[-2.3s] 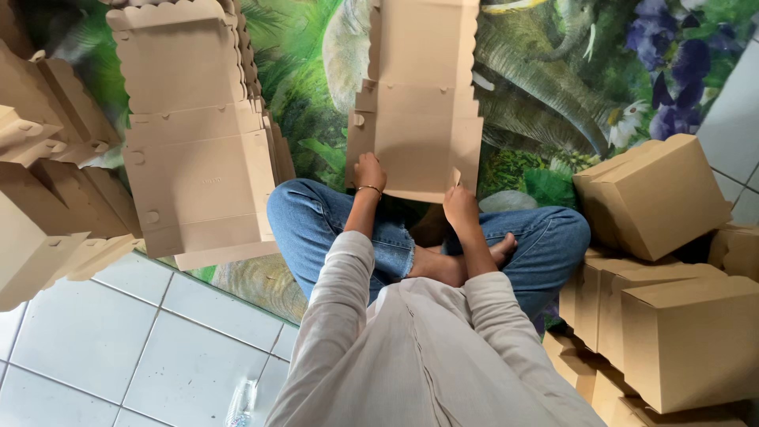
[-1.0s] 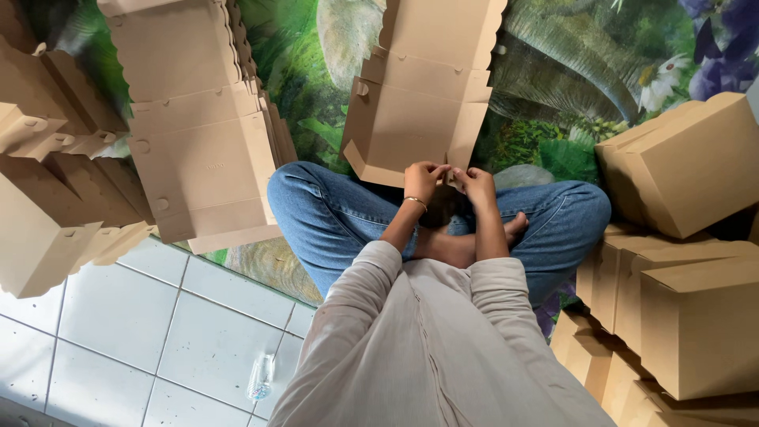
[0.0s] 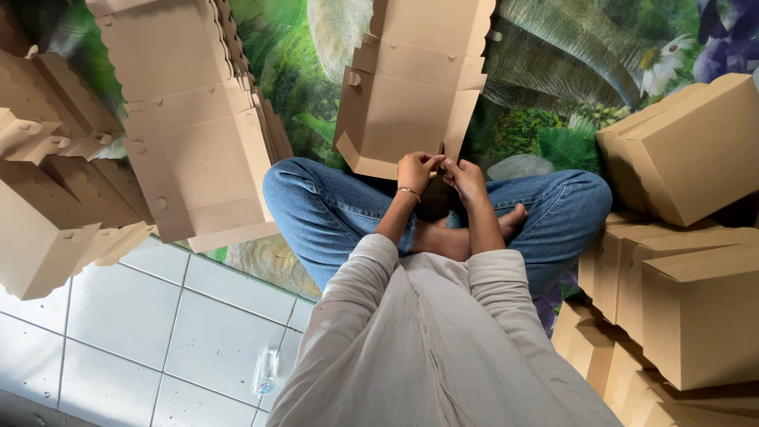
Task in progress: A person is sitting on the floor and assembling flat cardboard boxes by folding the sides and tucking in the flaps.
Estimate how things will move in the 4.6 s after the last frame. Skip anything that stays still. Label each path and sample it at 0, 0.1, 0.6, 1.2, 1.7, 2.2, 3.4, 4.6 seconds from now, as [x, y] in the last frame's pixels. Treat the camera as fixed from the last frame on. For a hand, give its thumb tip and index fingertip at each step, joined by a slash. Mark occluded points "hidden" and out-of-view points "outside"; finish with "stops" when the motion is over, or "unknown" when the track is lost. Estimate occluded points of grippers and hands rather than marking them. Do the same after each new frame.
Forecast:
brown scalloped cardboard box: [415, 74] [414, 73] [413, 75] [414, 74] [416, 72] [413, 71] [441, 63] [441, 65]
left hand: [445, 156]/[439, 161] [444, 156]/[440, 159] [439, 162]/[441, 157] [442, 161]/[444, 157] [445, 162]/[446, 154] [448, 159]/[450, 150] [402, 156]/[400, 155] [405, 157]/[402, 156]
right hand: [444, 158]/[444, 161] [443, 159]/[443, 163] [442, 160]/[444, 162] [448, 163]/[452, 164] [444, 161]/[446, 163] [443, 159]/[454, 162] [411, 156]/[413, 157] [409, 156]/[409, 153]

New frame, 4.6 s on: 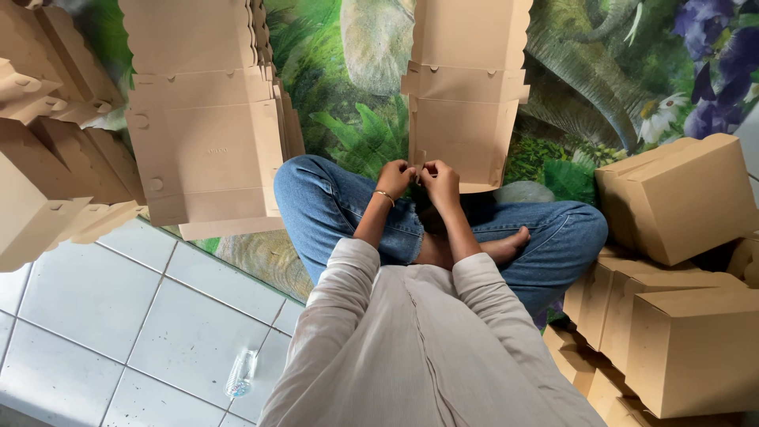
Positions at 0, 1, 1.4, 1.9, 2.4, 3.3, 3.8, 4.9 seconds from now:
left hand: [416, 169]/[412, 168] [414, 169]/[412, 170] [416, 171]/[412, 172] [418, 175]/[411, 173] [419, 173]/[413, 174] [418, 174]/[414, 173] [418, 171]/[417, 171] [417, 86]/[382, 90]
right hand: [424, 170]/[424, 166] [421, 172]/[420, 166] [421, 173]/[420, 168] [420, 175]/[419, 169] [422, 174]/[420, 169] [420, 176]/[418, 170] [423, 172]/[418, 167] [521, 113]/[523, 128]

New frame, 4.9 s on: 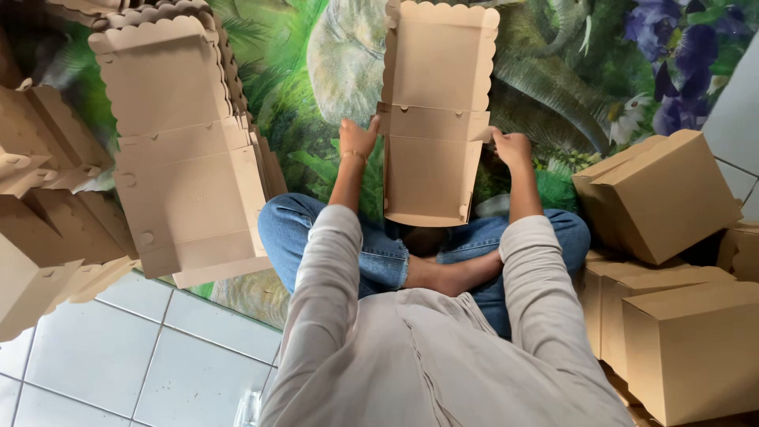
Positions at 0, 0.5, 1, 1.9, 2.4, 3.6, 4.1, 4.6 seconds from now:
brown scalloped cardboard box: [434, 121] [433, 134] [437, 157] [437, 152] [434, 152] [434, 150] [432, 151] [424, 151]
left hand: [383, 118]/[352, 124] [398, 144]/[395, 143] [392, 169]/[393, 168] [470, 173]/[469, 170] [468, 171]/[467, 168] [475, 171]/[464, 171] [469, 172]/[462, 172] [460, 173]/[452, 173]
right hand: [488, 130]/[492, 144] [463, 147]/[467, 148] [479, 138]/[505, 138] [470, 174]/[476, 172] [477, 176]/[477, 178] [474, 171]/[473, 172] [470, 170]/[471, 170] [464, 176]/[464, 176]

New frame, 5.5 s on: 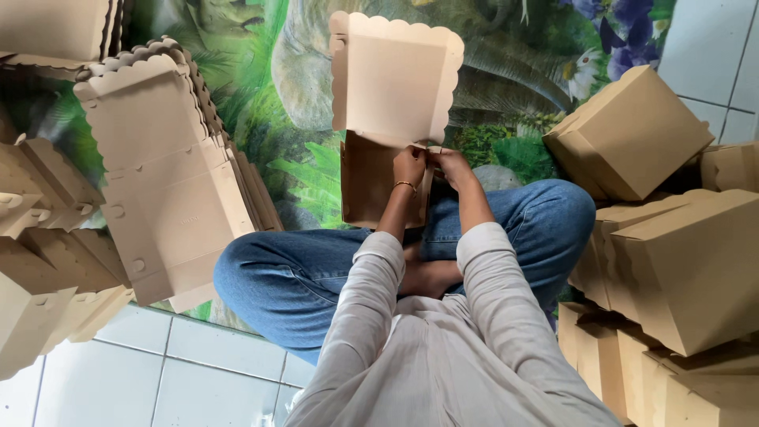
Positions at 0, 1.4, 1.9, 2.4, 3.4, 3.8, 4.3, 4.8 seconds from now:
brown scalloped cardboard box: [389, 135] [396, 129] [393, 128] [405, 122] stops
left hand: [424, 151]/[421, 153] [430, 145]/[428, 151] [431, 143]/[434, 147] [359, 150]/[351, 146] [366, 143]/[361, 151] [364, 143]/[362, 148] [356, 145]/[356, 146] [362, 147]/[362, 151]
right hand: [423, 152]/[423, 150] [433, 147]/[438, 146] [424, 141]/[434, 143] [423, 128]/[432, 129] [364, 136]/[361, 138] [357, 142]/[362, 142] [364, 144]/[366, 145] [358, 143]/[360, 144]

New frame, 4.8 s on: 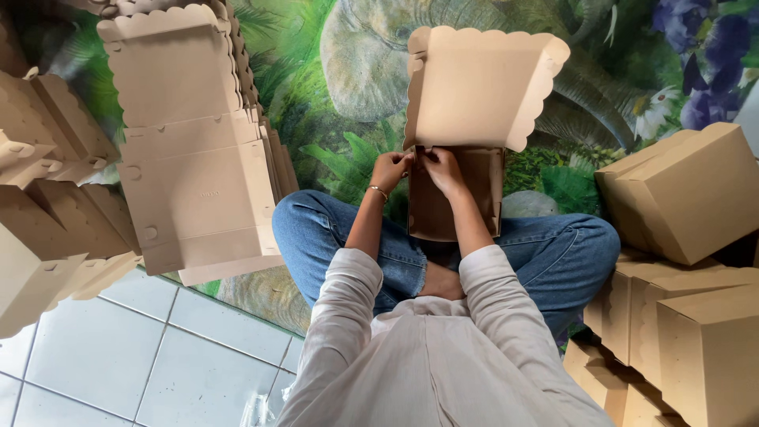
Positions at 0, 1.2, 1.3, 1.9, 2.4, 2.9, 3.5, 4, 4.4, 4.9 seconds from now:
brown scalloped cardboard box: [463, 144] [456, 134] [457, 133] [457, 132] [455, 133] [453, 133] [454, 144] [427, 224] [418, 294] [420, 296]
left hand: [413, 156]/[411, 159] [408, 150]/[403, 155] [409, 151]/[404, 155] [409, 153]/[404, 157] [411, 150]/[401, 154] [406, 152]/[401, 155] [406, 154]/[408, 146] [352, 224]/[356, 195] [546, 265]/[556, 231] [532, 266]/[526, 253]
right hand: [414, 156]/[414, 156] [414, 154]/[412, 152] [413, 153]/[412, 151] [412, 153]/[412, 155] [409, 150]/[411, 154] [403, 150]/[406, 152] [511, 125]/[551, 108] [549, 173]/[547, 165] [539, 248]/[542, 235] [536, 261]/[529, 258]

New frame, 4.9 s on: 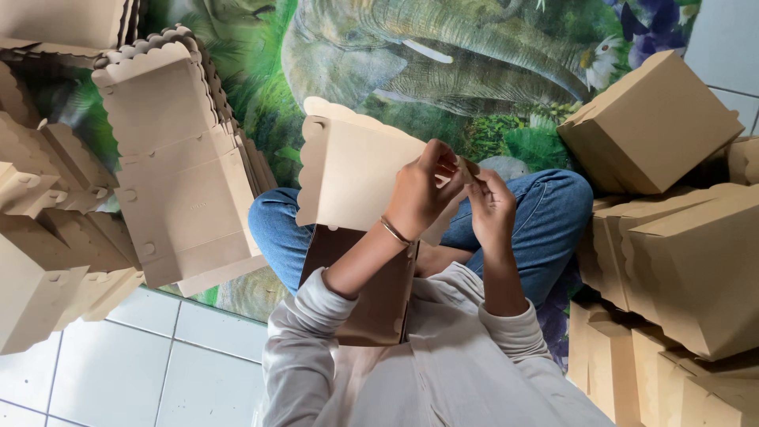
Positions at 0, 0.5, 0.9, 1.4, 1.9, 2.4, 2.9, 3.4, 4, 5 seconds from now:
brown scalloped cardboard box: [368, 225] [370, 229] [370, 230] [371, 229] [370, 227] [371, 227] [371, 226] [369, 228] [367, 226] [396, 203]
left hand: [459, 174]/[450, 162] [452, 179]/[446, 171] [453, 179]/[447, 180] [449, 174]/[451, 170] [448, 170]/[449, 168] [449, 176]/[452, 173] [447, 173]/[450, 172] [454, 171]/[450, 173] [445, 175]/[444, 172] [353, 98]/[315, 81]
right hand: [470, 175]/[465, 175] [467, 178]/[464, 176] [459, 172]/[454, 172] [460, 174]/[456, 175] [453, 176]/[455, 176] [460, 176]/[459, 177] [457, 176]/[456, 178] [461, 173]/[458, 179] [456, 169]/[454, 176] [494, 137]/[497, 130]

